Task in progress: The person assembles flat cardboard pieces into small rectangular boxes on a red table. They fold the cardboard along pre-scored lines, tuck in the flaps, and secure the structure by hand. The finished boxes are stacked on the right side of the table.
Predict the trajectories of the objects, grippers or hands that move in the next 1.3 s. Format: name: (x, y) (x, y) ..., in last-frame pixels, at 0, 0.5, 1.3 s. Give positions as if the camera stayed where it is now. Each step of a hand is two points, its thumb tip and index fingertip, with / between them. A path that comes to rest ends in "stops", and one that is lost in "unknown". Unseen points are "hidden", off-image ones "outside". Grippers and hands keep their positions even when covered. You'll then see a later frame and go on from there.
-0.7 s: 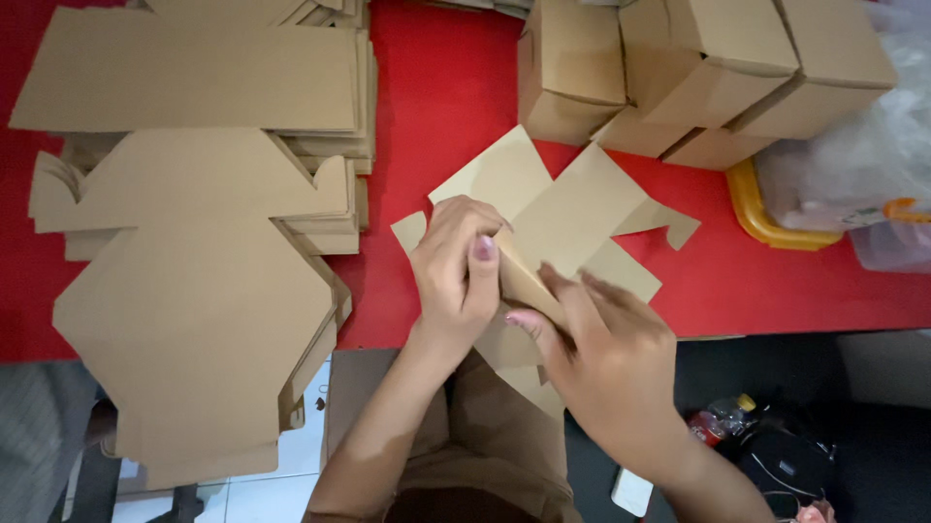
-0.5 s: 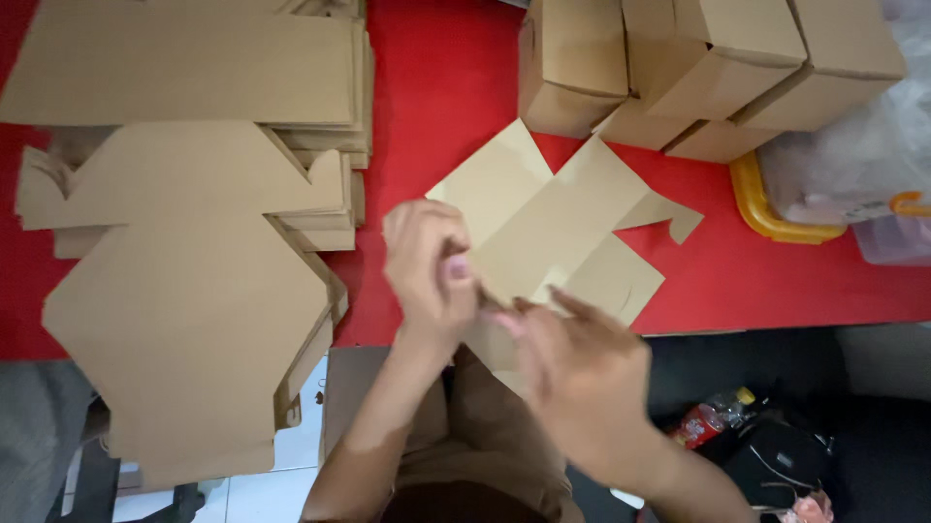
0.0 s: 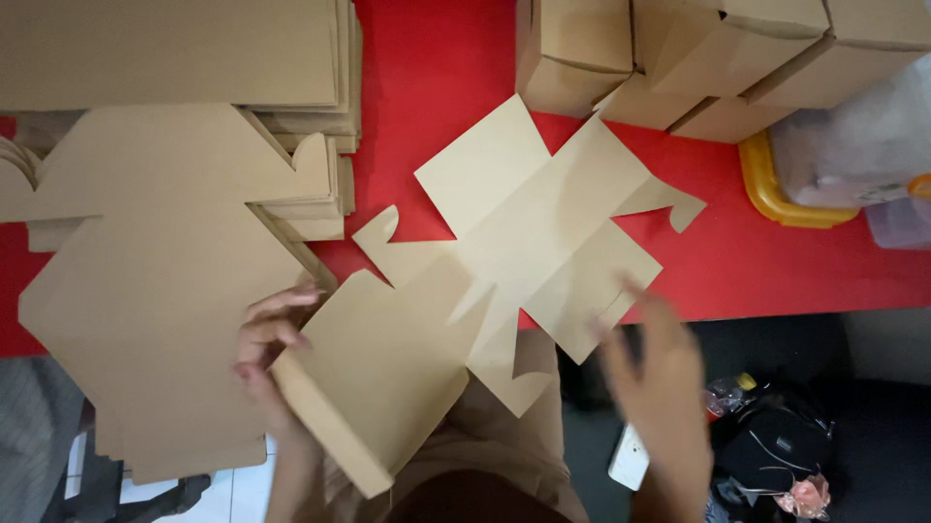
flat cardboard box blank: (509, 264) (509, 267) (544, 278)
left hand: (235, 367)/(308, 351) (392, 241)/(375, 252) (488, 166)/(423, 205)
right hand: (596, 332)/(617, 293) (612, 314)/(652, 300) (655, 372)/(677, 312)

